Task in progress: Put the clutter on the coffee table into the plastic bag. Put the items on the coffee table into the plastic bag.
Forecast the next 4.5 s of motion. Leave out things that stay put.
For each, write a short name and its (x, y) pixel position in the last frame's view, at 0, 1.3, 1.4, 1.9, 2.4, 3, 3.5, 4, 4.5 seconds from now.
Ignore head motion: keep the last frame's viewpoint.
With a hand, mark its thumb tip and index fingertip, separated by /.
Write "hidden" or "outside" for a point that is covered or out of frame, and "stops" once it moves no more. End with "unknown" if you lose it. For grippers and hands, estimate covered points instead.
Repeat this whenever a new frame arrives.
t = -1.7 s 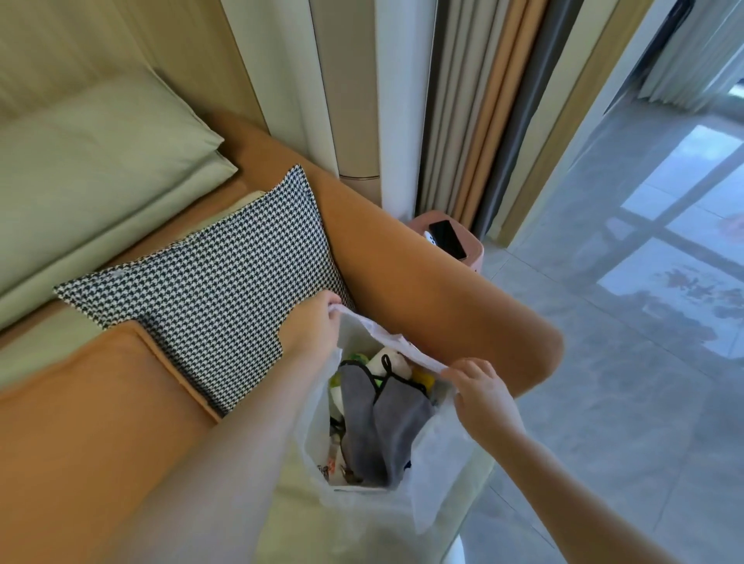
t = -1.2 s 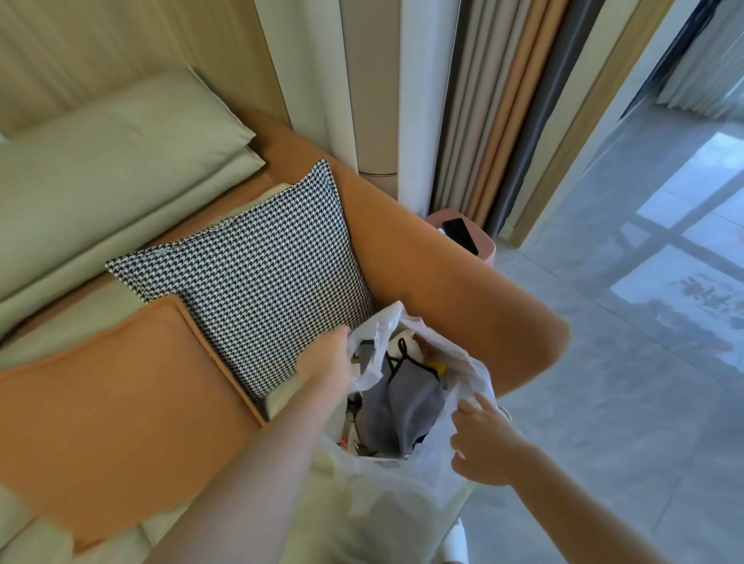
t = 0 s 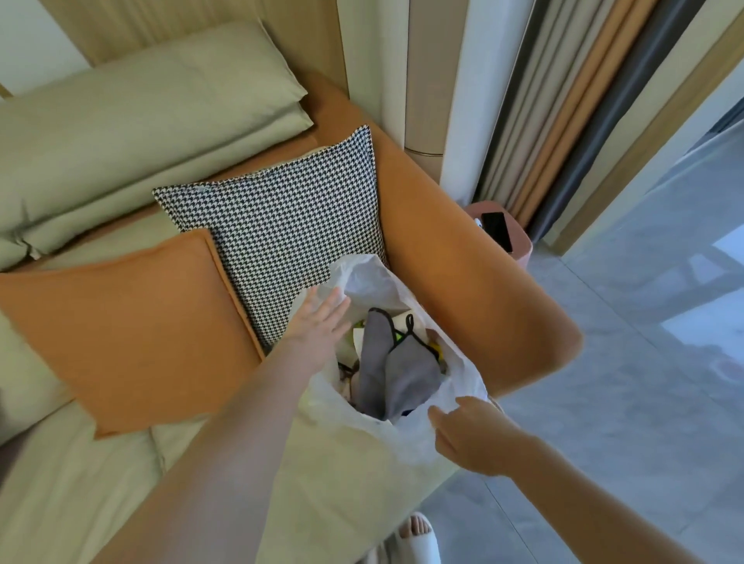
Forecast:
left hand: (332, 343)/(351, 314) (313, 454)/(294, 418) (274, 490)/(254, 461) outside outside unknown
right hand: (436, 430)/(429, 414) (343, 448)/(366, 442) (299, 478)/(327, 451) outside outside unknown

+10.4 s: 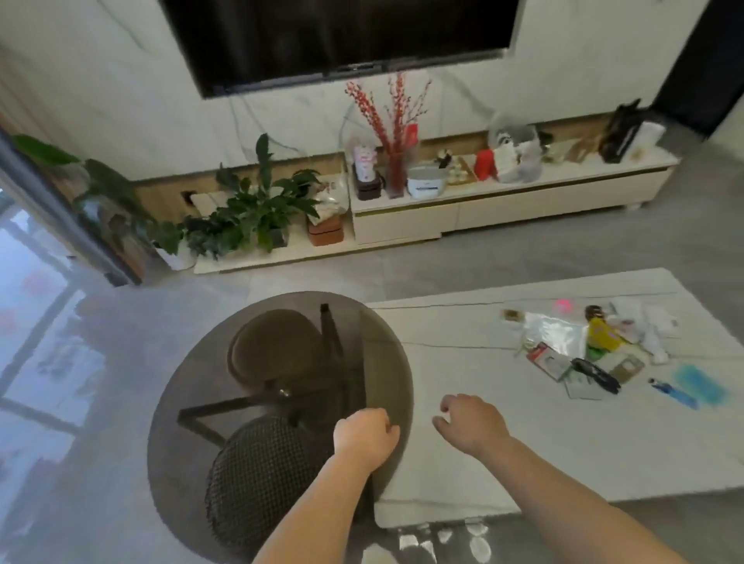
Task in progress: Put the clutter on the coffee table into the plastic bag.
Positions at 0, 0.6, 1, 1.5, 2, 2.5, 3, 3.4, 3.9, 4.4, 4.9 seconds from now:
blue tube: (673, 393) (673, 393) (673, 393) (673, 393) (673, 393) (680, 398) (674, 407) (686, 381) (605, 347) (448, 399) (305, 526)
yellow floral tube with dark cap: hidden outside outside outside outside outside (732, 441) (719, 404) (643, 348) (501, 367) (357, 469)
left hand: (398, 423)/(389, 429) (532, 409)/(516, 403) (689, 426)/(660, 414) (739, 390)/(711, 386) (719, 378)/(703, 373) (709, 400)/(701, 391) (687, 403)/(678, 391) (715, 373)/(700, 370) (639, 350)/(621, 337) (481, 403)/(469, 407) outside/(319, 549)
right hand: (433, 412)/(441, 405) (607, 440)/(618, 433) outside outside outside outside (741, 435)/outside (737, 390)/(732, 392) (674, 346)/(659, 338) (534, 372)/(530, 375) (388, 474)/(378, 482)

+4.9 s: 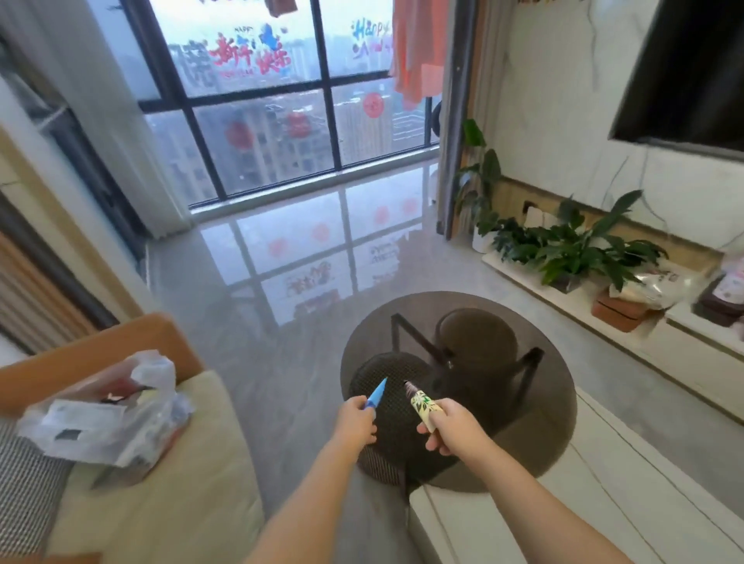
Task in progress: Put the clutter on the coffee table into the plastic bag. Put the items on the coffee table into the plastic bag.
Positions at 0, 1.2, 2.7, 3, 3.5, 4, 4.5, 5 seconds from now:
blue tube: (375, 394) (100, 416) hidden (108, 425) (108, 425) hidden hidden hidden
yellow floral tube with dark cap: (423, 405) (159, 396) (126, 411) (126, 411) (126, 411) hidden hidden hidden
left hand: (370, 413)/(370, 400) (78, 413)/(71, 414) (77, 389)/(83, 393) (123, 409)/(117, 421) (245, 417)/(227, 432) (388, 460)/(374, 472) (572, 558)/(549, 551) outside
right hand: (432, 410)/(424, 409) (147, 386)/(147, 395) (108, 374)/(109, 375) (152, 396)/(160, 392) (264, 407)/(276, 410) (410, 452)/(419, 461) outside outside

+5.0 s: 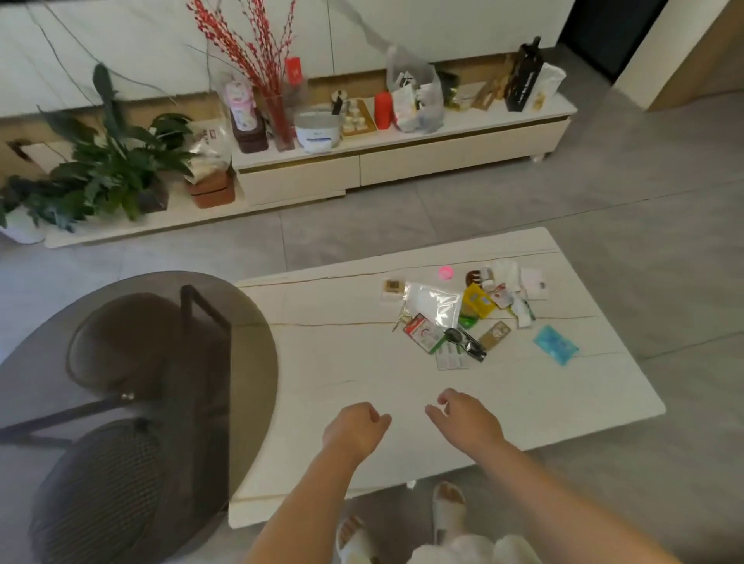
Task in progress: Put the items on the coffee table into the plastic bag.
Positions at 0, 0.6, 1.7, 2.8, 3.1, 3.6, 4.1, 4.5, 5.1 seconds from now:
red, white and green card package: (425, 333) (425, 333) (426, 328) (426, 332) (374, 381) outside outside outside hidden
black sunglasses: (466, 343) (466, 343) (459, 341) (456, 323) (400, 352) (178, 524) outside outside outside
left hand: (388, 410)/(378, 418) (479, 345)/(469, 355) (430, 339)/(419, 339) (424, 340)/(414, 343) (366, 388)/(362, 393) outside outside outside unknown
right hand: (427, 398)/(438, 392) (503, 337)/(505, 333) (469, 352)/(470, 342) (468, 326)/(462, 324) (411, 358)/(418, 360) (194, 531)/(202, 537) outside outside outside

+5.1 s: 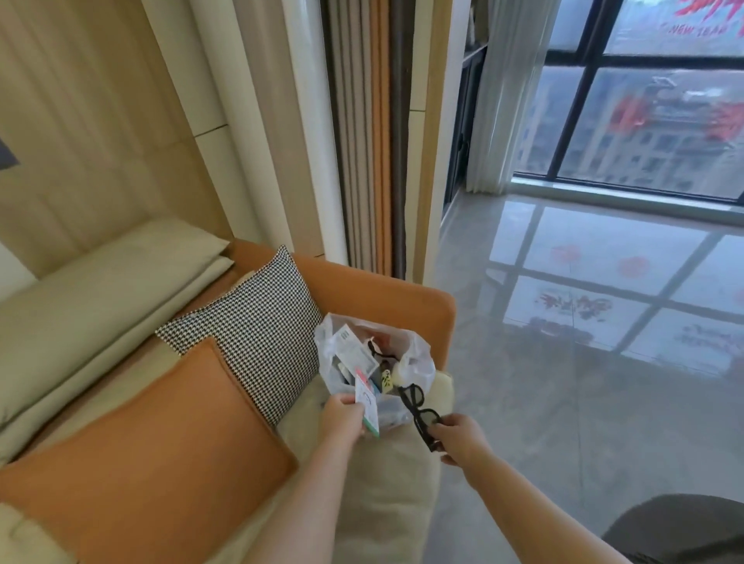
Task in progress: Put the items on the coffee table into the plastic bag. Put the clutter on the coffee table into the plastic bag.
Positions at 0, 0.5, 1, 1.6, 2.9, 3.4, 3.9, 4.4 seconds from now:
red, white and green card package: (367, 402) (349, 344) (352, 325) (337, 361) hidden hidden hidden hidden
black sunglasses: (420, 415) (390, 368) (379, 343) (379, 343) hidden hidden hidden hidden
left hand: (357, 408)/(359, 398) (346, 354)/(346, 348) (356, 342)/(356, 338) (419, 386)/(419, 386) unknown
right hand: (431, 429)/(428, 429) (391, 368)/(394, 369) (395, 349)/(396, 346) (435, 392)/(439, 390) unknown

